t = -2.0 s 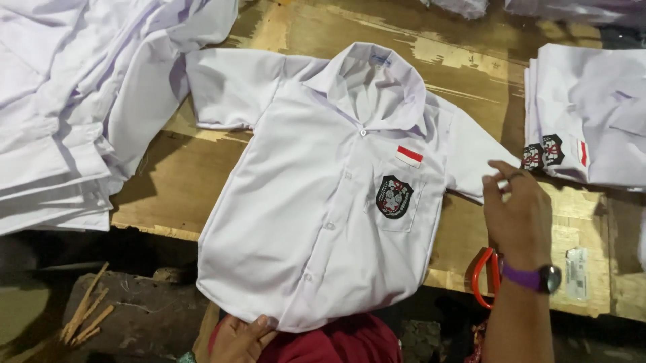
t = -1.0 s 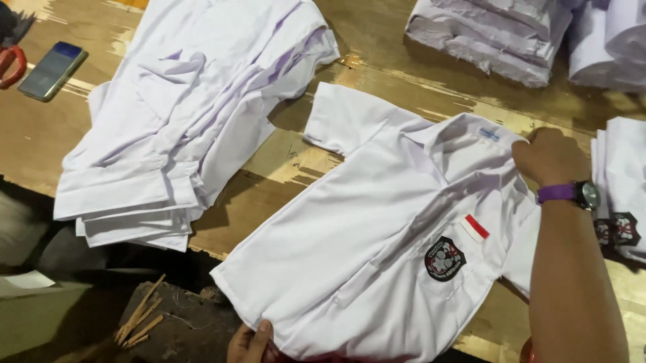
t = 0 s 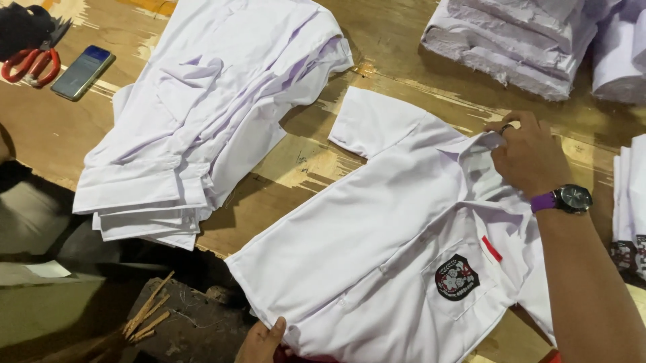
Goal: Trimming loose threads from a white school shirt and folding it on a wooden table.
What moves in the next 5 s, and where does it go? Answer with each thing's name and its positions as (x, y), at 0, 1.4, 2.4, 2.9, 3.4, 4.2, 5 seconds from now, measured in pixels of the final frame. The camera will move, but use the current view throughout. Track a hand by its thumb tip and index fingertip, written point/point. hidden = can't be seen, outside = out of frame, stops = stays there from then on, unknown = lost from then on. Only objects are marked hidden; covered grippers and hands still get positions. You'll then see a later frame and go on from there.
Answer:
white short-sleeved school shirt with badge: (399, 247) (408, 244) (406, 263) (410, 243) (406, 227) (399, 227) (414, 229)
red-handled scissors: (551, 357) (551, 357) (551, 357) (551, 357) (551, 357) outside outside
left hand: (284, 316)/(281, 335) (297, 321)/(295, 309) (311, 167)/(314, 146) (344, 95)/(333, 101) (310, 108)/(318, 103) (312, 138)/(309, 110) (332, 123)/(338, 103)
right hand: (501, 149)/(489, 135) (516, 164)/(536, 156) outside (628, 307)/(625, 317) (614, 287)/(622, 277) outside (620, 263)/(615, 265)

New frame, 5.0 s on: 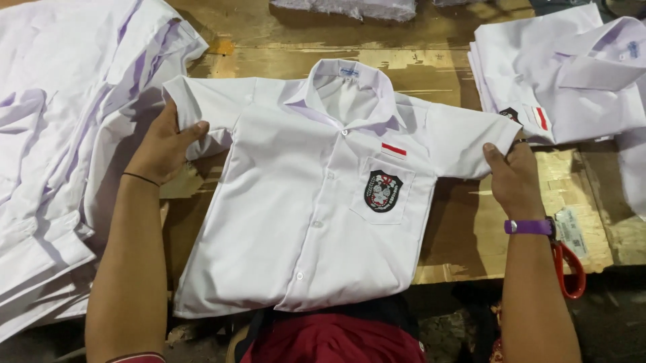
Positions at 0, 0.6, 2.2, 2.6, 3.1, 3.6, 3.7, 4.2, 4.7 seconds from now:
white short-sleeved school shirt with badge: (321, 187) (318, 191) (340, 133) (336, 161) (330, 187) (347, 193) (346, 189) (357, 176) (357, 184)
left hand: (196, 116)/(197, 94) (181, 158)/(174, 169) (173, 164)/(189, 168) (206, 246)/(232, 215) (292, 310)/(305, 308) (333, 162)/(343, 123) (319, 143)/(328, 110) (284, 75)/(278, 51) (279, 68)/(269, 39)
right hand: (490, 142)/(490, 145) (496, 175)/(510, 166) (521, 180)/(513, 175) (467, 238)/(459, 221) (485, 257)/(475, 237) (521, 226)/(502, 210) (518, 230)/(500, 209) (514, 242)/(506, 219) (511, 262)/(503, 226)

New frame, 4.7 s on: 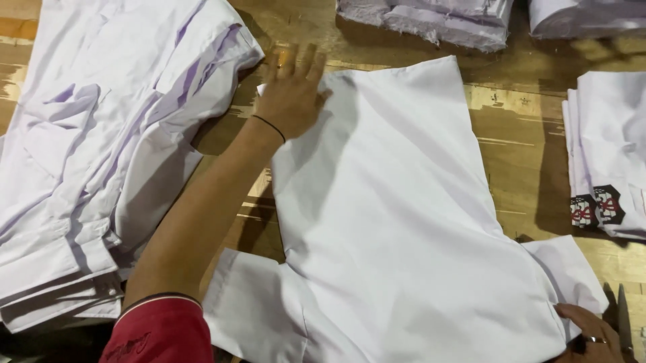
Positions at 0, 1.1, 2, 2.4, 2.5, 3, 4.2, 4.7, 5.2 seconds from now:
white short-sleeved school shirt with badge: (394, 227) (392, 227) (391, 224) (387, 223) (386, 223) (385, 219) (398, 257) hidden (411, 330)
left hand: (333, 96)/(329, 62) (310, 78)/(303, 39) (302, 131)/(303, 124) (248, 78)/(254, 75) (236, 58)/(238, 15) (410, 122)/(411, 125) outside unknown
right hand: (556, 346)/(556, 303) (556, 331)/(553, 297) (555, 340)/(557, 302) (562, 335)/(556, 304) (562, 328)/(556, 304) (567, 328)/(557, 304) outside unknown

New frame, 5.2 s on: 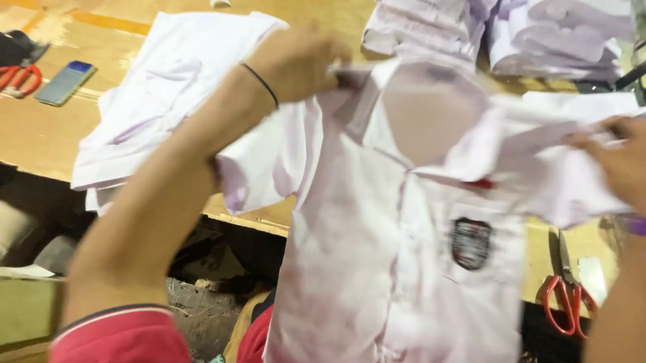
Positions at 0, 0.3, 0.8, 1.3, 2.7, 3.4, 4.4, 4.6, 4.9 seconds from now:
white short-sleeved school shirt with badge: (409, 232) (377, 237) (376, 220) stops
left hand: (355, 83)/(343, 65) (342, 117)/(337, 110) (363, 137)/(366, 128) (380, 147)/(384, 138) (374, 143)/(382, 129) (375, 148)/(380, 135) (382, 138)/(379, 141) (383, 134)/(382, 137) (386, 140)/(382, 135)
right hand: (546, 144)/(563, 144) (472, 150)/(474, 156) (420, 149)/(417, 146) (398, 145)/(400, 136) (392, 150)/(399, 123) (405, 140)/(423, 129) (401, 146)/(403, 147) stops

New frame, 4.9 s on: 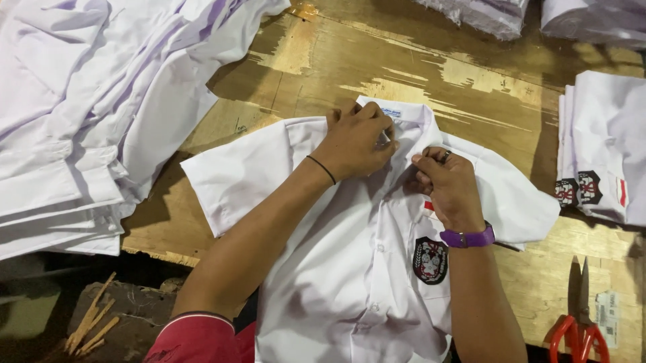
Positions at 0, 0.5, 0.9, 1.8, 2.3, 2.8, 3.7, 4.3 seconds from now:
left hand: (393, 147)/(387, 138) (409, 164)/(408, 160) (408, 156)/(408, 162) (365, 164)/(373, 147) (384, 152)/(385, 142) (383, 152)/(384, 147) (388, 144)/(387, 146) (391, 145)/(391, 144)
right hand: (414, 157)/(416, 159) (421, 151)/(425, 168) (421, 155)/(420, 167) (405, 158)/(409, 182) (407, 157)/(411, 172) (403, 157)/(402, 164) (404, 155)/(402, 156) (405, 154)/(404, 154)

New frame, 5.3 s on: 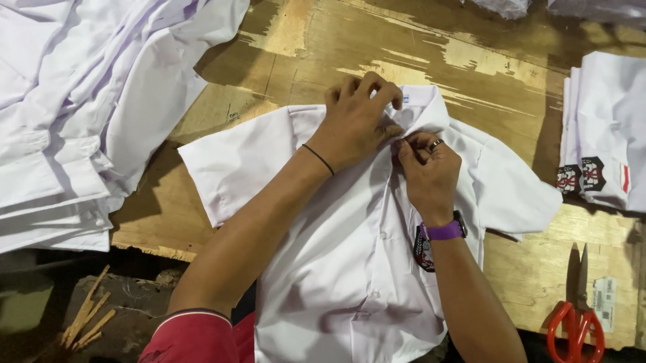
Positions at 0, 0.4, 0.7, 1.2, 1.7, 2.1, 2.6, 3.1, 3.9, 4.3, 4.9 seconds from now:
left hand: (401, 130)/(393, 114) (387, 128)/(384, 137) (379, 137)/(385, 136) (376, 135)/(391, 125) (386, 128)/(387, 130) (395, 143)/(392, 135) (407, 144)/(407, 148) (408, 142)/(410, 145) (373, 142)/(386, 132) (387, 136)/(382, 131) (393, 136)/(386, 142)
right hand: (404, 142)/(407, 143) (393, 140)/(395, 141) (395, 142)/(402, 139) (405, 140)/(417, 137) (407, 148)/(406, 149) (416, 146)/(415, 153) (422, 150)/(423, 158) (421, 148)/(421, 155) (422, 148)/(429, 163) (407, 150)/(417, 169) (408, 143)/(409, 155)

